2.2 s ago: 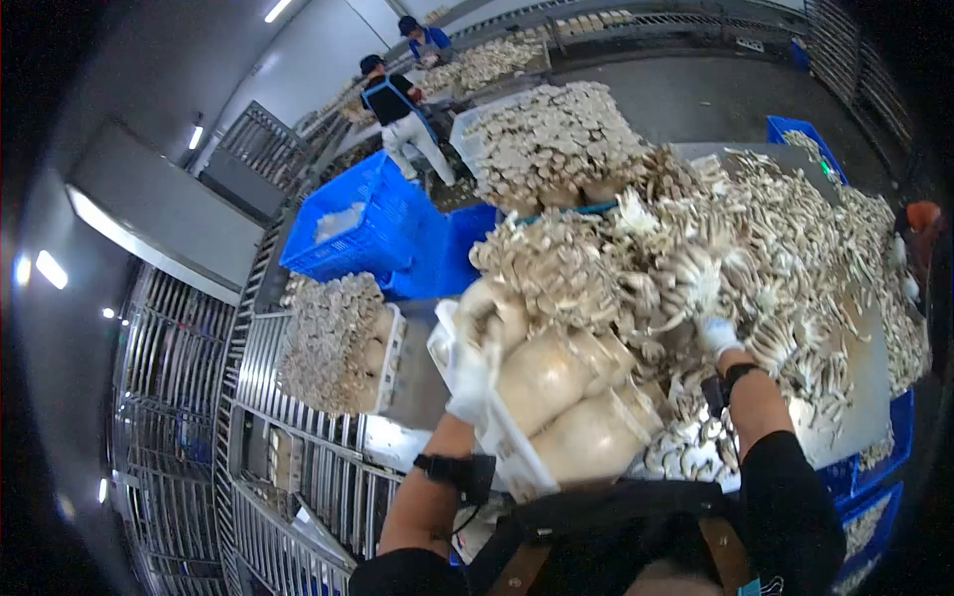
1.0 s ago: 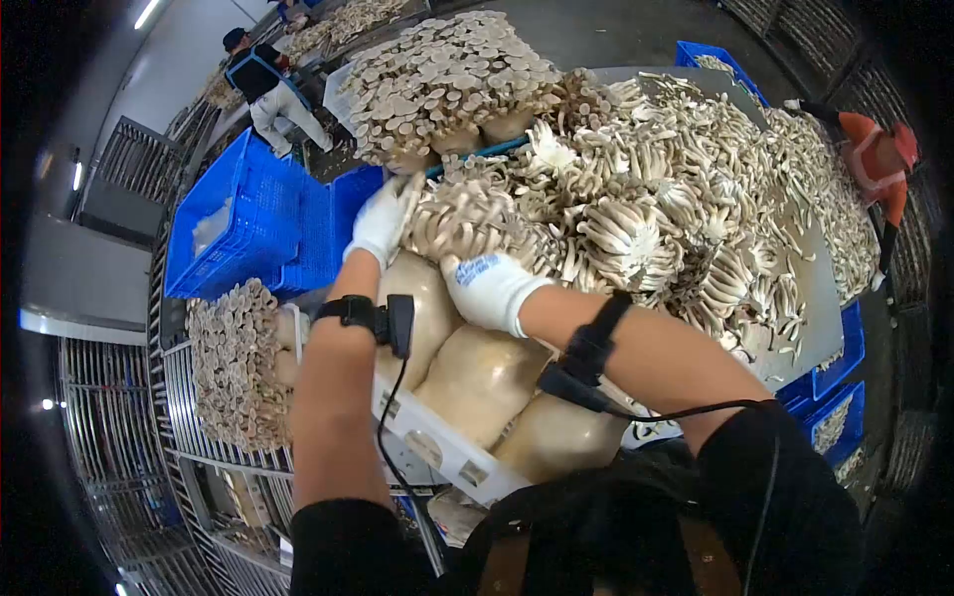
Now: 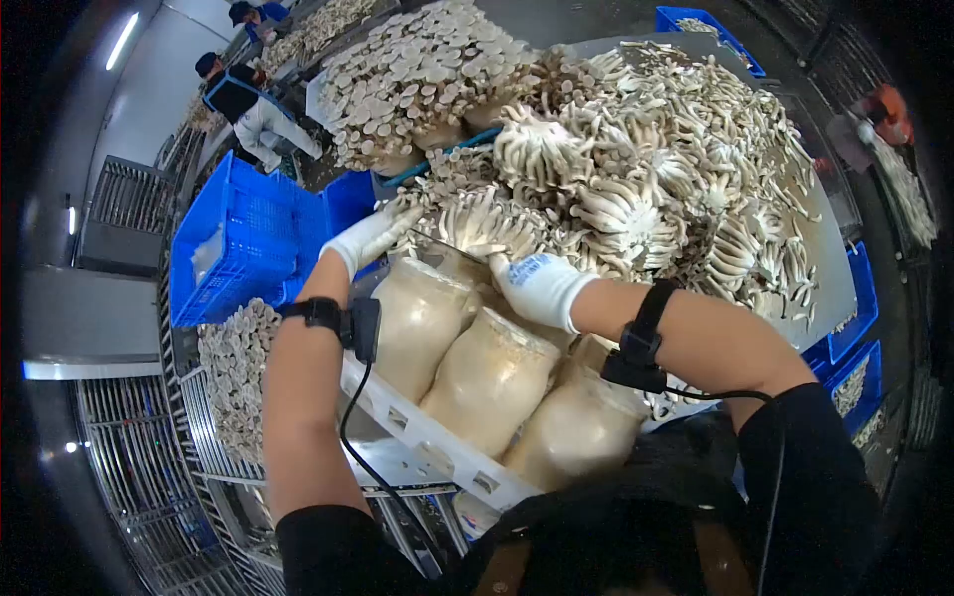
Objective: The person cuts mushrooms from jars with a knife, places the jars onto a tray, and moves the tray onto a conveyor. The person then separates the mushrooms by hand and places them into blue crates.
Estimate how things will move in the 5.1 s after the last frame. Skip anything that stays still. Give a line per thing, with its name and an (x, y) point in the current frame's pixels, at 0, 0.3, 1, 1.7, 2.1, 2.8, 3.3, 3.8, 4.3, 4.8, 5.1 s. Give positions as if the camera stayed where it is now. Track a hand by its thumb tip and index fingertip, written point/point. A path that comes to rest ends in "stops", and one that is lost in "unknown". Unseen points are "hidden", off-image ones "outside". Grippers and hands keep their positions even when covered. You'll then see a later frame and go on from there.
cleaver with wooden handle: (446, 246) (487, 246) (516, 251) hidden hidden (683, 324) (670, 370) hidden hidden (669, 366) (669, 366)
white tray of nine jars: (489, 380) (489, 380) (493, 382) (503, 388) (495, 440) (498, 386) (547, 364) stops
mushroom cluster with wide white base: (484, 223) (511, 179) (532, 208) stops
handful of mushroom scraps: hidden hidden hidden hidden hidden hidden (485, 348) (482, 354) (488, 329) (569, 252) (619, 292)
left hand: (421, 207)/(420, 204) (492, 214)/(465, 213) (410, 263)/(405, 257) (446, 327)/(398, 280) (411, 473)/(358, 451) (454, 454)/(457, 445) (421, 364)/(398, 360) (444, 315)/(435, 300) (511, 363)/(504, 361) (477, 369)/(474, 353) (601, 372)/(583, 342)
right hand: (507, 282)/(510, 274) (524, 260)/(521, 251) (566, 283)/(560, 272) (530, 269)/(522, 256) (617, 282)/(614, 261) (712, 346)/(711, 335) (681, 381)/(687, 374) (525, 373)/(505, 333) (505, 333)/(502, 328) (601, 278)/(570, 259) (581, 269)/(567, 262)

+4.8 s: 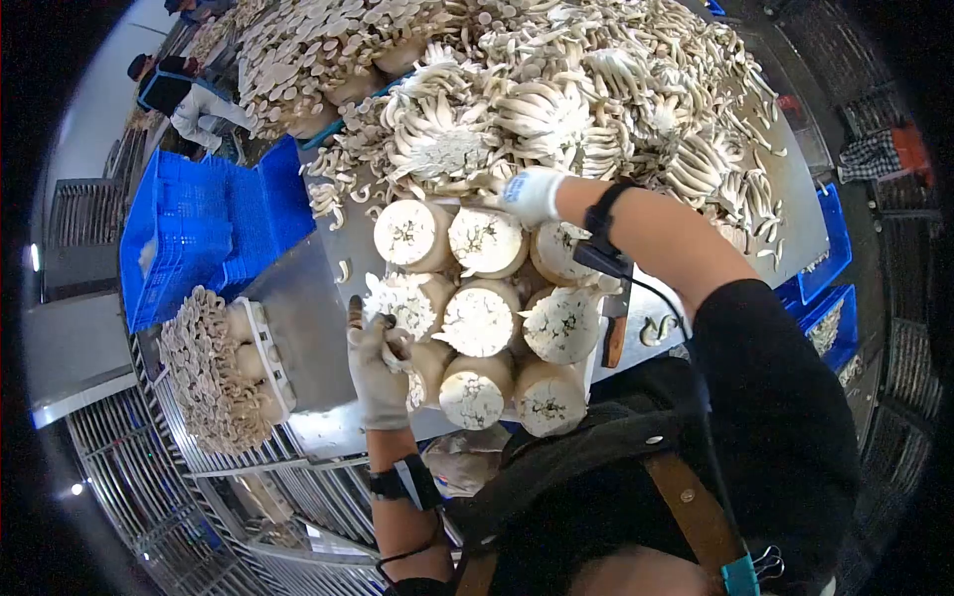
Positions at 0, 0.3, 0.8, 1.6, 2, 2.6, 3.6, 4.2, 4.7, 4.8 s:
white tray of nine jars: (481, 317) (481, 317) (481, 317) (481, 317) (481, 317) (505, 336) (405, 487) (357, 540) hidden hidden
handful of mushroom scraps: (489, 189) (548, 227) (653, 307) (896, 263) hidden hidden hidden hidden hidden hidden
left hand: (385, 327)/(382, 311) (523, 320)/(503, 287) (586, 312)/(578, 303) (886, 241)/(884, 199) (383, 314)/(369, 293) (428, 411)/(412, 401) (487, 481)/(487, 481) (401, 516)/(403, 517) (421, 452)/(417, 442) (466, 437)/(461, 421)
right hand: (521, 213)/(486, 196) (503, 206)/(487, 200) (666, 292)/(648, 291) (896, 274)/(896, 272) (649, 346)/(653, 337) (597, 261)/(576, 273) (319, 498)/(320, 489) (398, 440)/(388, 429) (611, 419)/(617, 402) (625, 449)/(631, 432)

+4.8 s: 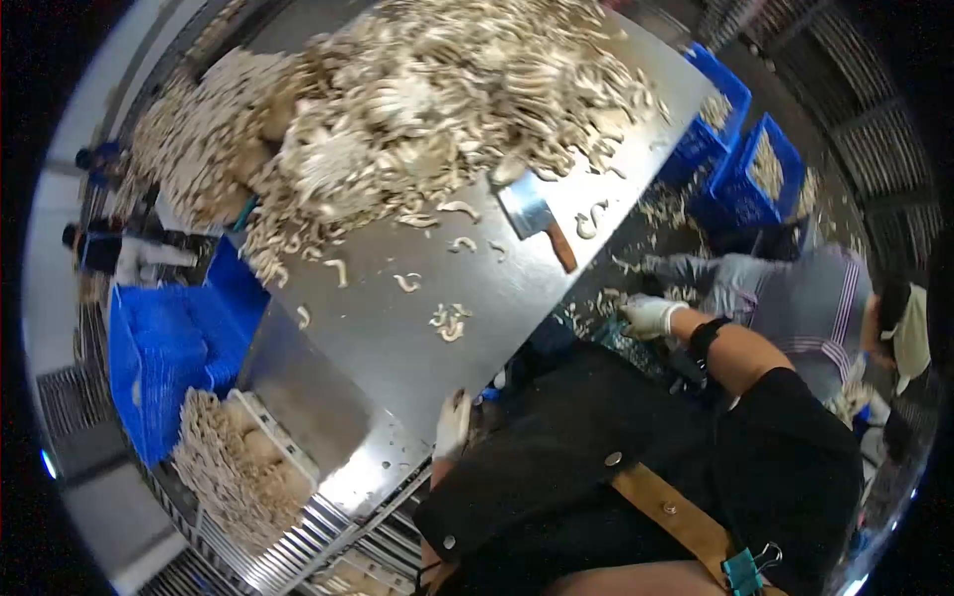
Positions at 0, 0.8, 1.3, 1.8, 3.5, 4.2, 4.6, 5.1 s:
cleaver with wooden handle: (532, 213) (532, 213) (532, 213) (532, 213) (532, 213) (521, 194) (286, 304) (438, 140)
white tray of jars with capped mushrooms: (241, 469) (241, 469) (241, 469) (245, 473) (376, 346) (384, 325) stops
left hand: (467, 397)/(459, 389) (393, 311)/(366, 322) (299, 298)/(292, 305) (281, 429)/(273, 442) (502, 247)/(482, 256) (556, 194)/(512, 189) (417, 359)/(364, 365) (547, 117)/(513, 105)
right hand: (623, 329)/(619, 315) (547, 253)/(488, 212) (458, 309)/(441, 279) (405, 255)/(391, 248) (731, 94)/(710, 78) (588, 184)/(573, 180) (605, 182)/(593, 176) (623, 78)/(620, 81)

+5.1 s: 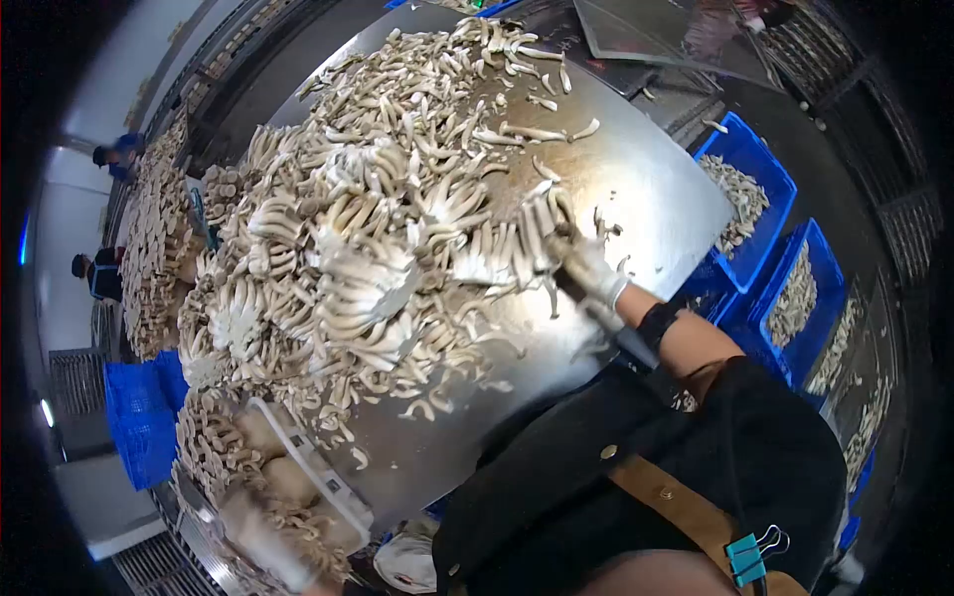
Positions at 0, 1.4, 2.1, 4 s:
bunch of loose mushroom stems: (514, 246) (505, 192) (515, 210) (481, 174)
left hand: (267, 483)/(240, 461) (500, 225)/(497, 217) (539, 240)/(534, 232) (501, 196)/(471, 160)
right hand: (549, 239)/(557, 229) (563, 174)/(554, 157) (551, 197)/(534, 165) (507, 173)/(483, 131)

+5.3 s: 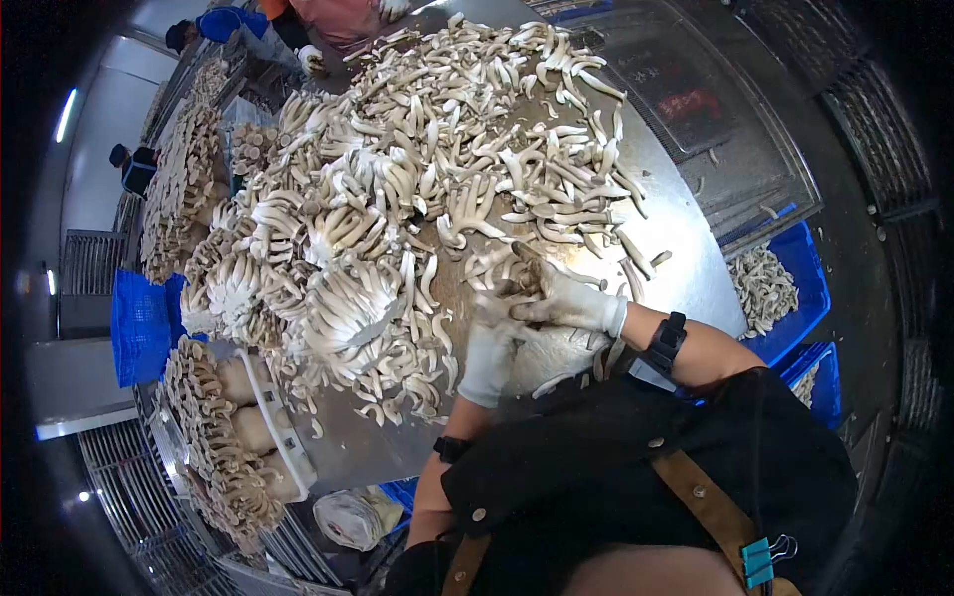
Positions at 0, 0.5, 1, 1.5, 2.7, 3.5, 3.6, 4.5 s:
bunch of loose mushroom stems: (499, 276) (511, 278) (500, 250) (519, 210) (551, 292) (474, 214) (478, 204) (514, 268)
left hand: (514, 318)/(520, 301) (515, 313)/(480, 277) (494, 281)/(466, 265) (508, 226)/(492, 228) (559, 339)/(535, 298) (458, 235)/(491, 217) (496, 208)/(504, 201) (488, 316)/(488, 301)
right hand: (522, 298)/(521, 240) (533, 299)/(527, 239) (522, 248)/(520, 240) (581, 177)/(581, 155) (597, 350)/(584, 303) (463, 193)/(462, 178) (482, 190)/(476, 176) (560, 269)/(546, 242)

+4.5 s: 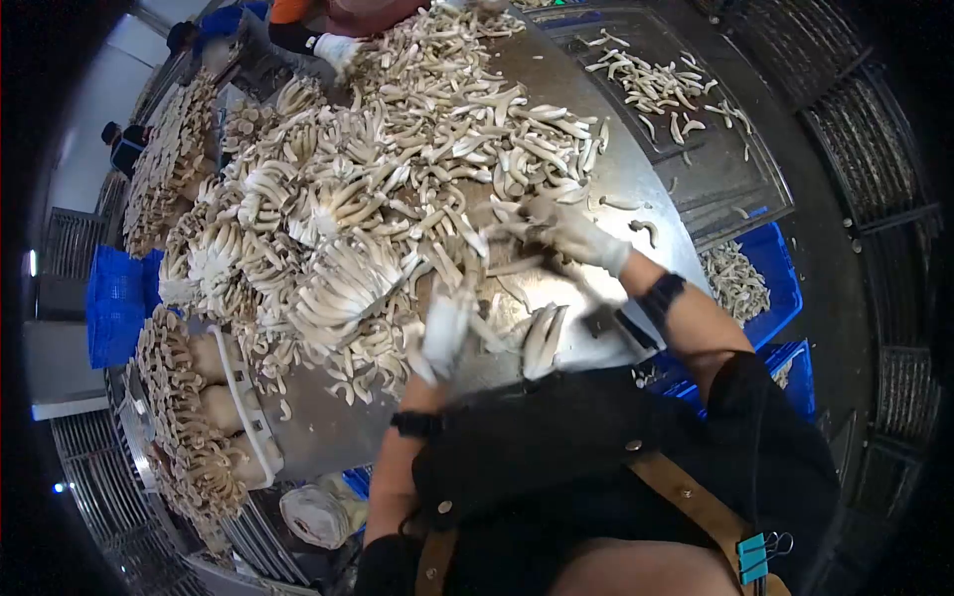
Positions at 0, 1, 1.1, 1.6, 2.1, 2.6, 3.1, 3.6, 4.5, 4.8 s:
bunch of loose mushroom stems: (492, 238) (513, 208) (516, 203) (483, 218) (465, 219) (456, 177) hidden hidden hidden hidden
large long-stemmed mushroom cluster: (346, 288) (372, 277) (375, 281) (376, 285) (361, 287) (371, 249) (361, 189) (473, 241) (446, 207) (466, 179)
left hand: (464, 285)/(464, 274) (453, 270)/(440, 255) (447, 266)/(434, 255) (466, 302)/(447, 273) (402, 329)/(377, 319) (366, 252)/(360, 248) (437, 216)/(359, 173) (511, 284)/(487, 254) (447, 240)/(450, 226) (439, 228)/(450, 221)
right hand: (536, 238)/(523, 214) (551, 194)/(575, 158) (542, 210)/(554, 175) (510, 163)/(505, 133) (498, 152)/(494, 116) (454, 211)/(450, 211) (459, 198)/(431, 167) (517, 274)/(504, 248) (489, 184)/(487, 164) (456, 194)/(453, 160)

